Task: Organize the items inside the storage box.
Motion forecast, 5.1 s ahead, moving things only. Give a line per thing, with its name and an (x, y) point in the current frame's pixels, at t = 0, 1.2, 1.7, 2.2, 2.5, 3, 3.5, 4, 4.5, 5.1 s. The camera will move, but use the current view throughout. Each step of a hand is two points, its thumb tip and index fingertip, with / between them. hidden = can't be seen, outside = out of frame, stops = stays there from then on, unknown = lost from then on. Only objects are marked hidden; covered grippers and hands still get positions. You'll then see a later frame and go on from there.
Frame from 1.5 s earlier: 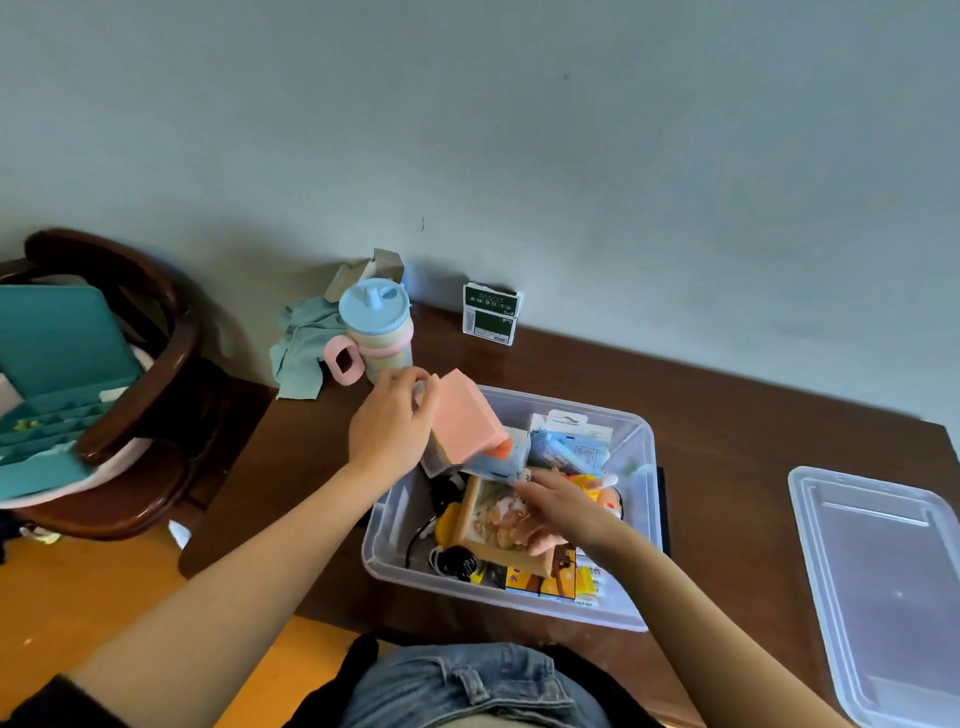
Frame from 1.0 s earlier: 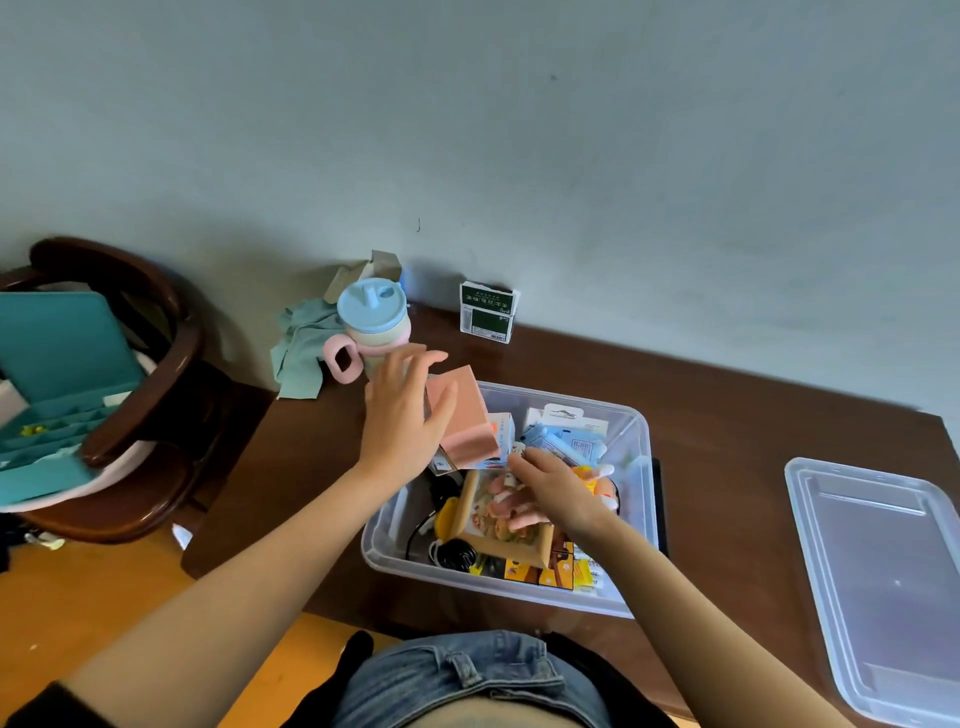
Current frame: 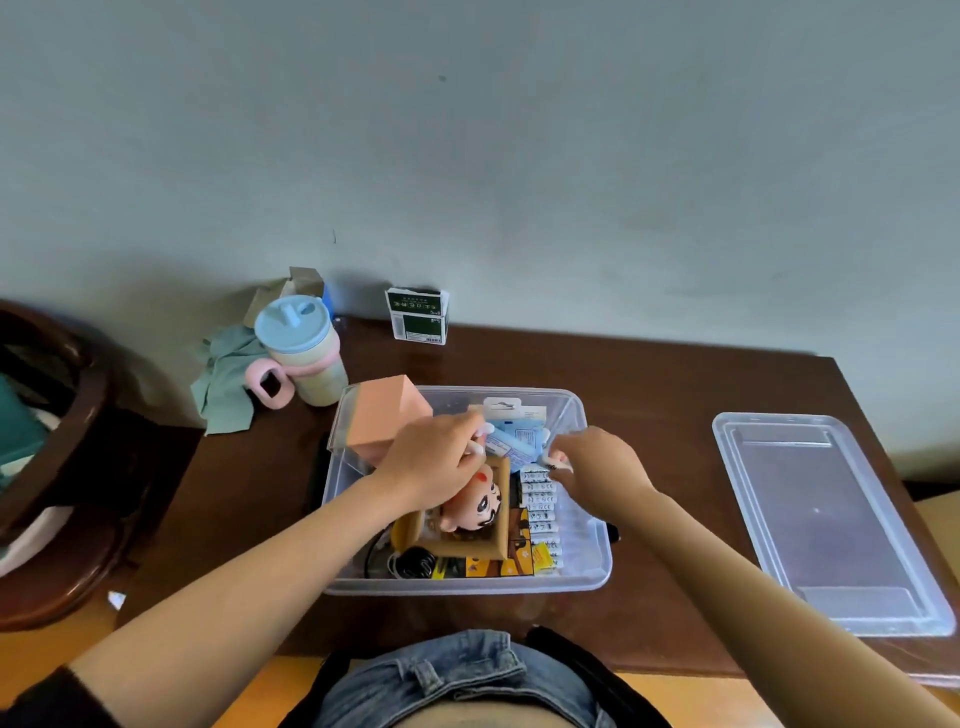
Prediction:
pink rose box with clear lid: (386, 417) hidden hidden hidden hidden hidden hidden hidden hidden (397, 396)
Shin-chan doll: (471, 489) (441, 427) (442, 430) (444, 429) (442, 428) (442, 427) (445, 427) (444, 427) (443, 426) (398, 448)
left hand: (479, 437)/(482, 432) (404, 372)/(416, 386) (399, 374)/(423, 383) (402, 372)/(421, 383) (399, 372)/(423, 384) (400, 375)/(425, 389) (401, 375)/(420, 382) (398, 375)/(415, 381) (398, 375)/(413, 380) (355, 391)/(388, 408)
right hand: (551, 462)/(553, 454) (428, 508)/(440, 516) (391, 524)/(379, 524) (362, 522)/(367, 522) (429, 502)/(425, 502) (544, 495)/(549, 501) (545, 500)/(541, 501) (552, 494)/(546, 503) (535, 489)/(535, 506) (501, 474)/(512, 473)

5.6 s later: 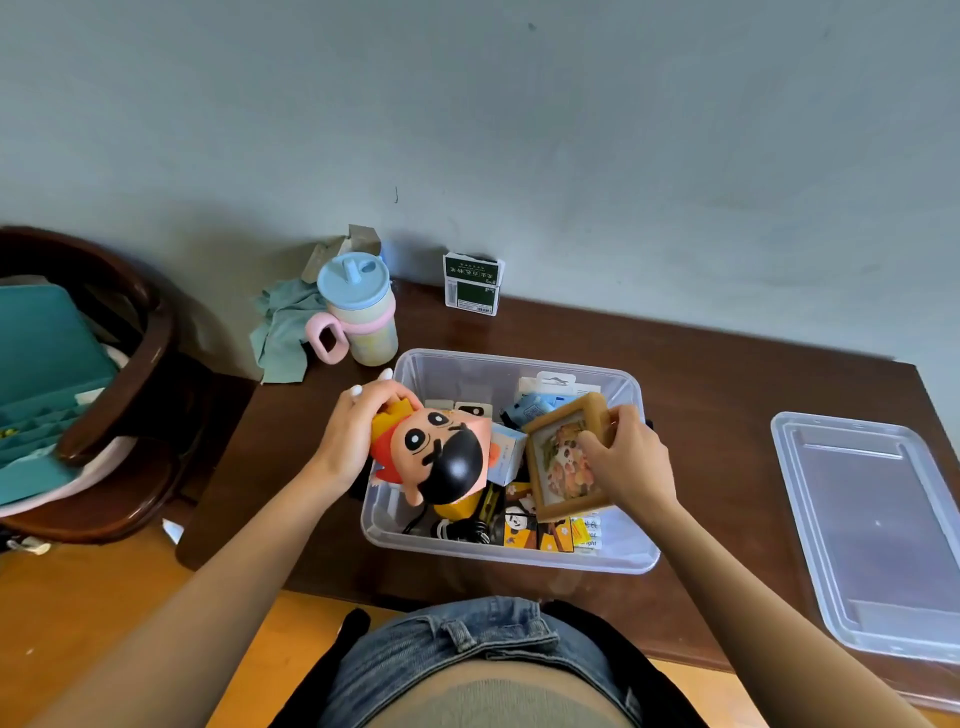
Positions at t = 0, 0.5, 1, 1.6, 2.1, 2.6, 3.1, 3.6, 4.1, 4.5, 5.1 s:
pink rose box with clear lid: (477, 444) (444, 522) (445, 490) stops
Shin-chan doll: (425, 450) (424, 465) (459, 394) (436, 387) stops
wooden picture frame: (569, 458) (573, 474) (575, 485) (579, 435) (503, 382) (484, 391) (479, 386) (462, 353) (421, 331) (445, 338) (612, 397)
folding cartoon puzzle cube: (537, 530) (537, 530) (537, 530) (537, 530) (540, 520) (529, 519) (595, 430) (573, 397) (490, 404) (504, 391) (504, 391)
left hand: (398, 383)/(416, 420) (416, 389)/(417, 433) (438, 391)/(429, 352) (539, 399)/(538, 383) (461, 376)/(456, 366) (448, 387)/(439, 372) (442, 387)/(435, 371) (417, 364)/(419, 348) (378, 345)/(381, 325) (400, 351)/(408, 334) (508, 369)/(547, 408)
right hand: (588, 429)/(600, 429) (589, 443)/(606, 451) (590, 455)/(605, 455) (588, 373)/(569, 389) (541, 494)/(576, 485) (521, 516)/(553, 501) (605, 408)/(619, 410) (589, 378)/(589, 371) (517, 388)/(530, 380) (550, 402)/(564, 386) (612, 437)/(617, 414)

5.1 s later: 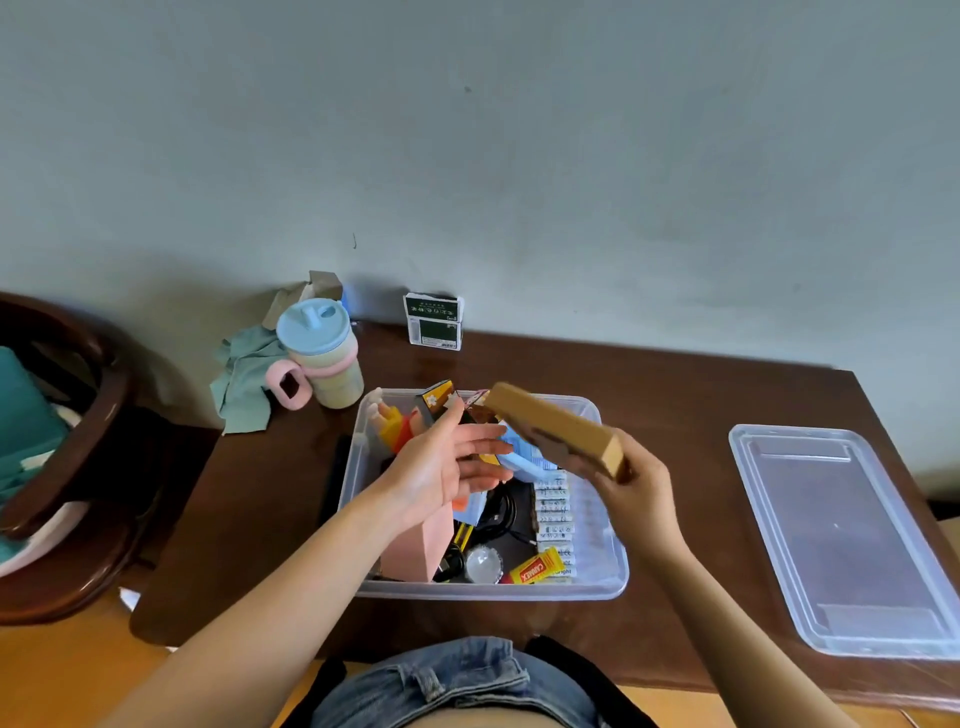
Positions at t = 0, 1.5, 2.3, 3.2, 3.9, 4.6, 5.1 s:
wooden picture frame: (552, 428) (656, 427) (650, 428) (563, 501) (512, 534) (488, 552) (492, 553)
yellow Carmex tube: (535, 567) (576, 566) hidden hidden hidden hidden hidden
left hand: (467, 404)/(508, 439) (535, 574)/(539, 562) (524, 479)/(522, 468) (456, 522)/(458, 517) (447, 497)/(457, 491) (459, 488)/(459, 484) (450, 529)/(462, 488)
right hand: (572, 463)/(573, 441) (633, 459)/(631, 441) (628, 459)/(621, 448) (562, 518)/(563, 515) (526, 548)/(524, 540) (501, 579)/(491, 552) (443, 561)/(441, 551)

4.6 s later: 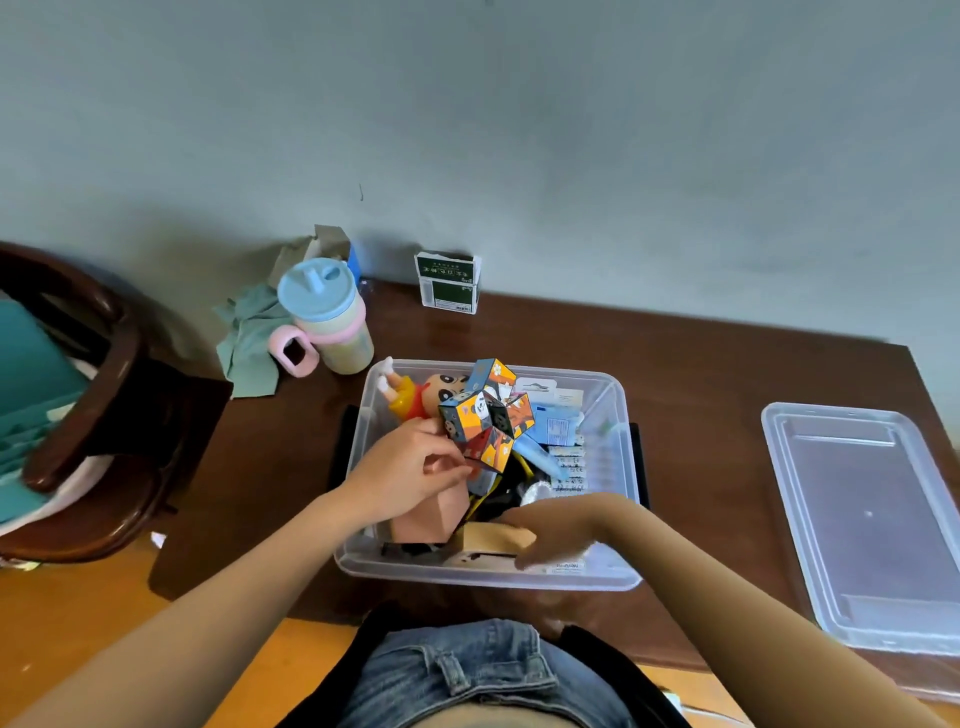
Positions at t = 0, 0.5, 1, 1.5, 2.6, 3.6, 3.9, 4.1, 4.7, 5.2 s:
pink rose box with clear lid: (427, 510) (423, 518) (425, 500) (436, 506) (416, 477) (422, 489) (424, 490) (422, 492) (418, 504) (419, 507)
wooden picture frame: (498, 543) (503, 545) (503, 545) (503, 545) (523, 560) (502, 552) stops
folding cartoon puzzle cube: (487, 413) (487, 413) (487, 413) (487, 413) (487, 413) (487, 413) (487, 413) (487, 413) (487, 413) (545, 437)
left hand: (470, 469)/(470, 464) (460, 513)/(473, 469) (429, 505)/(463, 447) (469, 527)/(478, 491) (520, 561)/(508, 527) (417, 492)/(425, 429) (419, 481)/(421, 428) (418, 473)/(418, 430) (413, 430)/(421, 415) (434, 429)/(452, 417)
right hand: (512, 562)/(502, 531) (453, 537)/(451, 526) (455, 513)/(451, 518) (514, 517)/(510, 524) (502, 533)/(520, 552) (447, 536)/(443, 540) (454, 538)/(438, 536) (440, 532)/(437, 534) (518, 412)/(533, 451) (566, 438)/(558, 421)

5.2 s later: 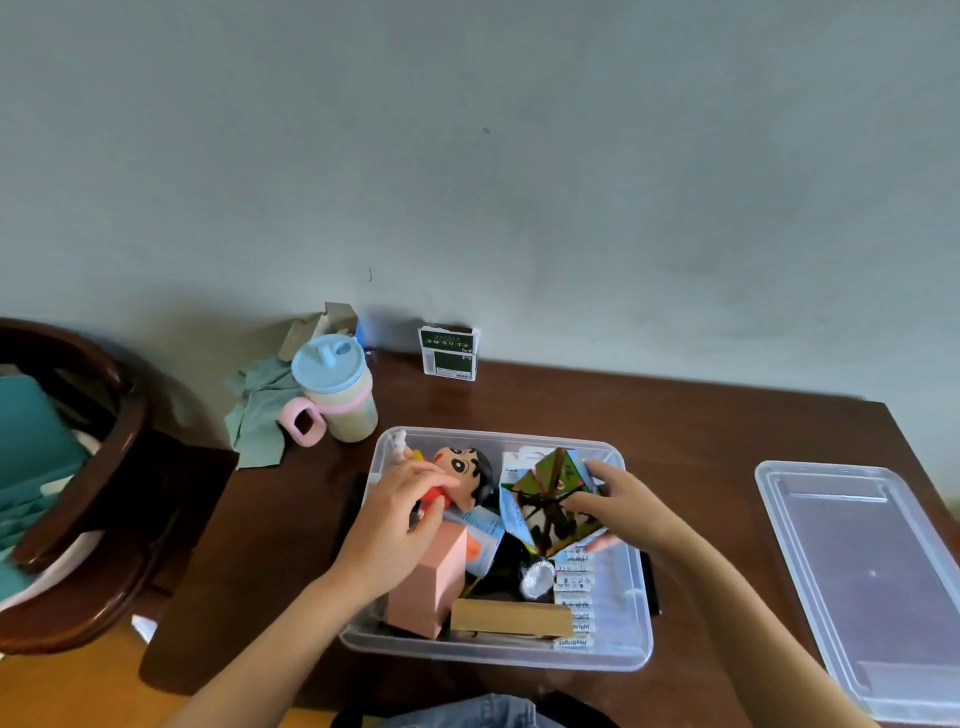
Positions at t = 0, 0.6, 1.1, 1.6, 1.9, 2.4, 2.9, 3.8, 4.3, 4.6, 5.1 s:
pink rose box with clear lid: (426, 578) (430, 577) (439, 579) (432, 583) (428, 579) (407, 473) (399, 463) (379, 459) stops
Shin-chan doll: (450, 476) (450, 476) (439, 486) (538, 488) (545, 509) (550, 519) stops
folding cartoon puzzle cube: (549, 503) (541, 586) stops
small blue and white carton: (478, 539) (478, 539) (478, 539) (478, 539) (478, 539) (478, 539) (437, 554) (422, 483) stops
yellow tape measure: hidden hidden hidden hidden hidden (427, 576) (427, 576) (414, 584) (436, 563) (454, 545) (498, 503)
coiled black cable: hidden hidden hidden hidden hidden (422, 610) (422, 610) (422, 610) (403, 601) (415, 547) (572, 456)
yellow utility knife: hidden hidden hidden hidden hidden (461, 591) hidden hidden hidden hidden (509, 523)
left hand: (441, 496)/(458, 484) (424, 528)/(433, 509) (456, 555)/(444, 520) (456, 547)/(432, 504) (460, 549)/(431, 493) (392, 456)/(376, 435) (365, 468)/(365, 440) (335, 462)/(353, 441) (330, 466)/(348, 445) (336, 459)/(351, 444) (335, 456)/(357, 440)
right hand: (568, 502)/(559, 485) (516, 490)/(509, 463) (442, 517)/(454, 452) (530, 513)/(535, 449) (547, 516)/(539, 480) (505, 502)/(490, 497) (436, 556)/(445, 503) (433, 615)/(400, 568) (422, 597)/(390, 554) (428, 547)/(411, 535) (550, 477)/(556, 465)

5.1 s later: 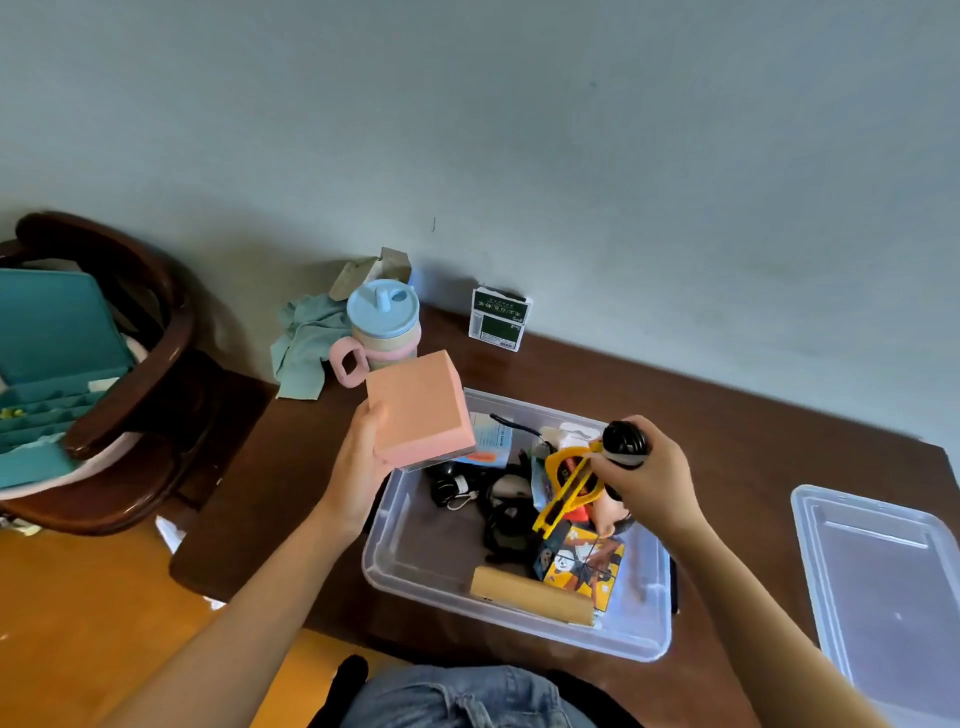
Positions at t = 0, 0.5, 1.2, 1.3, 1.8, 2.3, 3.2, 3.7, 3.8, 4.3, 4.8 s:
pink rose box with clear lid: (420, 410) (456, 454) (476, 483) (474, 483) (450, 480) (489, 474) (452, 510) (432, 569) stops
yellow tape measure: (567, 474) (618, 598) stops
coiled black cable: (624, 443) (613, 457) (608, 486) stops
yellow utility knife: (566, 497) (576, 434) (596, 472) stops
left hand: (384, 401)/(405, 389) (438, 441)/(433, 396) (472, 505)/(481, 407) (477, 518)/(493, 420) (472, 450)/(474, 418) (459, 516)/(493, 415) (484, 486)/(450, 433) (474, 524)/(458, 519) (462, 527)/(446, 518) (437, 549)/(437, 528) (407, 458)/(422, 418)
right hand: (594, 460)/(604, 449) (600, 471)/(604, 435) (503, 434)/(480, 458) (491, 439)/(471, 463) (454, 517)/(467, 437) (528, 424)/(474, 441) (477, 455)/(457, 476) (465, 501)/(462, 537) (466, 506)/(465, 540) (504, 557)/(481, 521) (532, 532)/(517, 530)

